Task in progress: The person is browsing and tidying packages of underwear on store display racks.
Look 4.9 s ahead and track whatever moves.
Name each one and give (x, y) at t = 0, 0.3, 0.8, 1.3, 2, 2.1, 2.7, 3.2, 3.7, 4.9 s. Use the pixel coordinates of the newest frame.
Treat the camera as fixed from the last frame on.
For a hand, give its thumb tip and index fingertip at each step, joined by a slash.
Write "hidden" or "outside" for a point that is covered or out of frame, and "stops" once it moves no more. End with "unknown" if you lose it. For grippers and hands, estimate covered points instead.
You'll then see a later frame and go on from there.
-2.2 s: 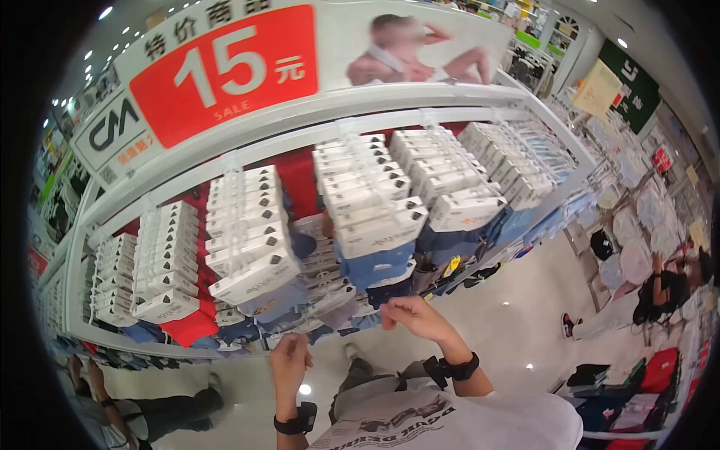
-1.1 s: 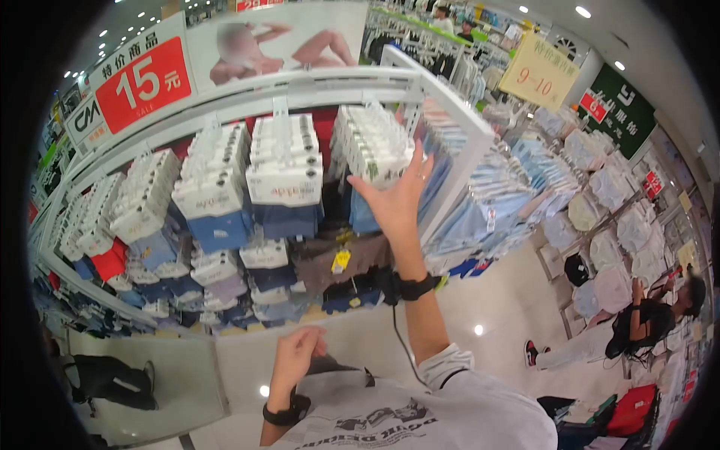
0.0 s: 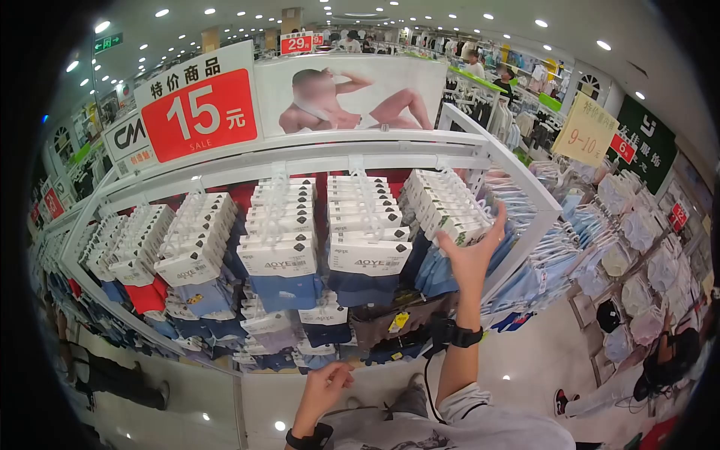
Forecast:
blue underwear packs with green-leaf cards: (456, 247) (470, 252) (455, 326) (422, 359) (396, 361) (390, 369) (382, 378) (388, 370) (380, 397) (395, 384)
left hand: (346, 369)/(352, 371) (354, 366)/(359, 367) (426, 382)/(418, 327) (426, 381)/(418, 335) (409, 370)/(400, 350) (396, 379)/(391, 361) (378, 393)/(368, 364) (389, 369)/(391, 345) (363, 364)/(401, 354) (374, 343)/(413, 342)
right hand: (441, 235)/(504, 206) (455, 239)/(516, 207) (453, 329)/(485, 273) (418, 359)/(438, 320) (386, 383)/(415, 336) (404, 388)/(416, 344) (392, 391)/(389, 357) (381, 387)/(389, 356) (387, 402)/(372, 378) (400, 387)/(387, 360)

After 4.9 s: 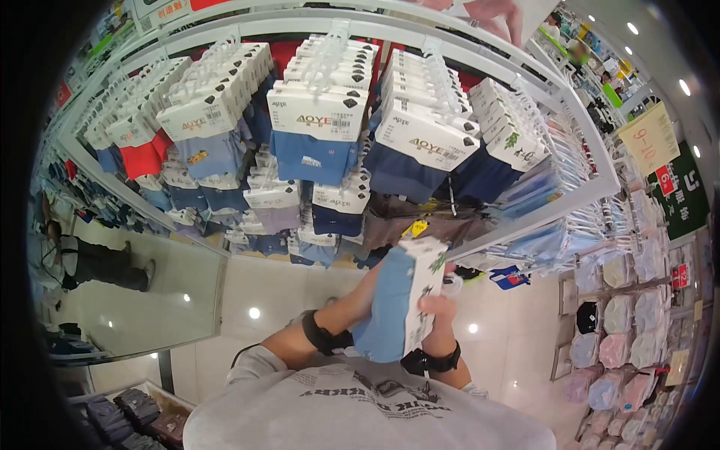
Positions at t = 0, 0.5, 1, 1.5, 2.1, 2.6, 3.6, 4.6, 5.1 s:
blue underwear packs with green-leaf cards: (405, 298) (410, 269) (397, 300) (407, 293) (471, 299) (546, 333) (450, 435) (426, 442) (426, 435)
left hand: (402, 244)/(440, 256) (382, 248)/(399, 221) (392, 270)/(426, 257) (338, 238)/(386, 247) (453, 273)/(442, 263) (530, 321)/(521, 303) (433, 441)/(437, 423) outside/(444, 427) (440, 439)/(432, 415)
right hand: (418, 305)/(407, 268) (394, 283)/(411, 245) (400, 309)/(395, 271) (434, 300)/(441, 265) (490, 324)/(489, 290) (562, 349)/(564, 321) (475, 446)/(453, 436) outside/(433, 438) (435, 447)/(416, 426)

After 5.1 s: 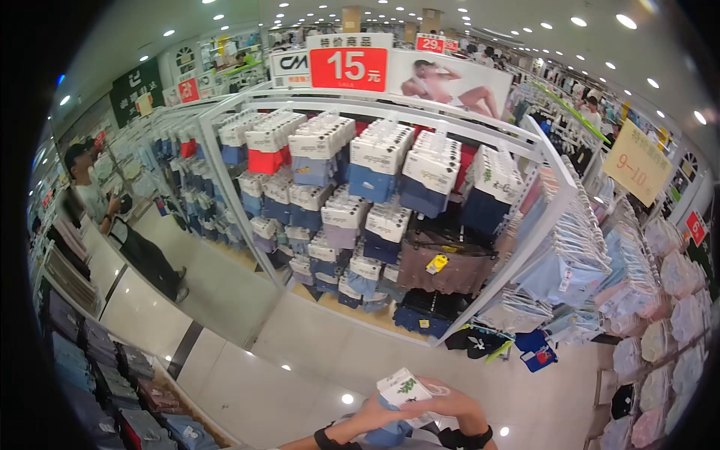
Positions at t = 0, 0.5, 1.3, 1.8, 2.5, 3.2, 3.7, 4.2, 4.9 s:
blue underwear packs with green-leaf cards: (399, 402) (410, 383) (418, 399) (420, 397) (433, 391) (431, 392) (434, 357) (463, 323) (514, 206)
left hand: (414, 413)/(413, 389) (420, 385)/(420, 371) (420, 393)/(406, 363) (413, 383)/(411, 374) (428, 367)/(425, 366) (436, 390)/(426, 370) (437, 389)/(436, 365) (452, 343)/(452, 315) (509, 200)/(503, 176)
right hand: (403, 407)/(393, 386) (431, 372)/(439, 369) (432, 394)/(441, 375) (454, 393)/(457, 381) (479, 379)/(469, 373) (448, 383)/(473, 361) (422, 388)/(452, 343) (437, 343)/(474, 298) (509, 201)/(540, 187)

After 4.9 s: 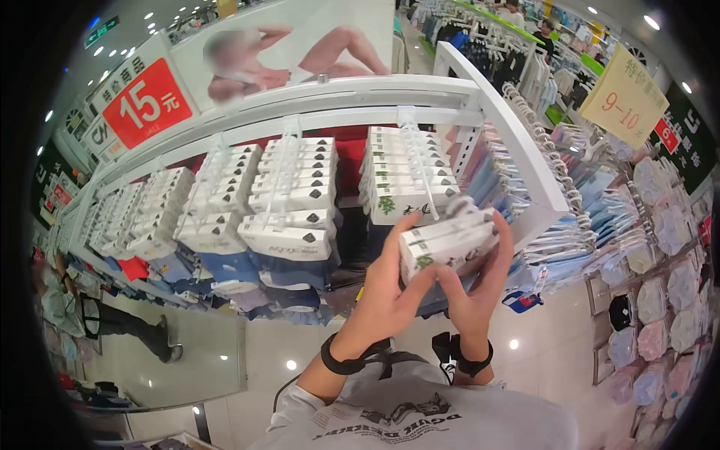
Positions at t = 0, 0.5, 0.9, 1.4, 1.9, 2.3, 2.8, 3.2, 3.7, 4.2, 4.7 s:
blue underwear packs with green-leaf cards: (448, 254) (419, 238) (412, 242) stops
blue underwear packs with white AOYE cards: (217, 250) (217, 250) (217, 250) (217, 250) (217, 250) (217, 250) (214, 244) (217, 249) (225, 336) (293, 377) (392, 414)
left hand: (434, 269)/(414, 215) (398, 240)/(381, 205) (390, 269)/(362, 225) (350, 337)/(357, 327) (224, 357)/(229, 351) (204, 354)/(208, 349) (210, 341)/(214, 336) (214, 341)/(218, 336) (202, 340)/(197, 308) (276, 378)/(267, 359) (387, 404)/(375, 395)
right hand: (434, 269)/(494, 216) (416, 244)/(441, 208) (421, 251)/(444, 210) (382, 307)/(372, 294) (227, 296)/(219, 276) (199, 287)/(195, 268) (198, 242)/(221, 210) (197, 245)/(211, 231) (203, 337)/(215, 322) (275, 388)/(298, 365) (409, 426)/(412, 395)

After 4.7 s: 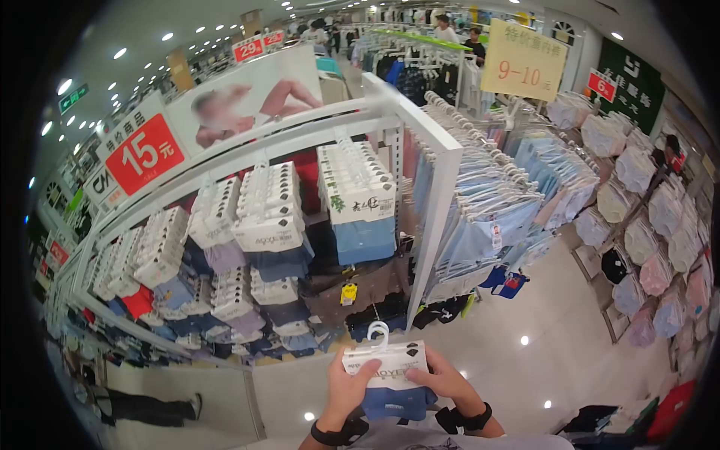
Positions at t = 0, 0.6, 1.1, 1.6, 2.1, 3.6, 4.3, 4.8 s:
blue underwear packs with white AOYE cards: (388, 380) (319, 342) (250, 330) (257, 341) (252, 341) (221, 269) (214, 265) (214, 265)
left hand: (375, 359)/(363, 356) (289, 325)/(282, 324) (226, 319)/(224, 316) (242, 339)/(228, 325) (232, 336)/(228, 324) (214, 347)/(215, 339) (226, 354)/(222, 345) (309, 347)/(312, 344)
right hand: (401, 376)/(398, 350) (331, 354)/(330, 347) (258, 356)/(261, 326) (255, 372)/(252, 341) (256, 367)/(258, 338) (214, 283)/(218, 271) (270, 315)/(272, 313) (345, 304)/(347, 310)

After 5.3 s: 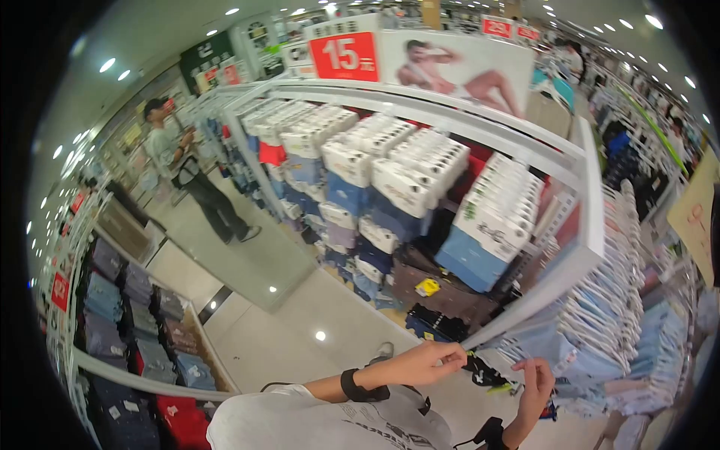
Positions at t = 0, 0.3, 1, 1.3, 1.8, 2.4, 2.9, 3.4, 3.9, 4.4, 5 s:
light blue children's underwear on hanger: (562, 360) (562, 360) (562, 360) (558, 354) (562, 383) (558, 419) (566, 416) (559, 407) (563, 404) (577, 413) (560, 408)
left hand: (459, 365)/(461, 362) (506, 369)/(507, 368) (543, 350)/(557, 322) (557, 341)/(567, 321) (564, 382)/(572, 352) (591, 422)/(590, 420) (576, 436)/(576, 427) (564, 394)/(565, 389) (564, 390)/(564, 387) outside/(573, 418) (560, 395)/(564, 391)
right hand: (528, 361)/(522, 365) (558, 379)/(553, 381) (618, 371)/(631, 369) (611, 358)/(617, 348) (621, 398)/(630, 389) (591, 428)/(608, 405) (604, 426)/(600, 423) (605, 421)/(598, 410) (615, 421)/(607, 410) (622, 427)/(619, 410) (613, 424)/(607, 409)

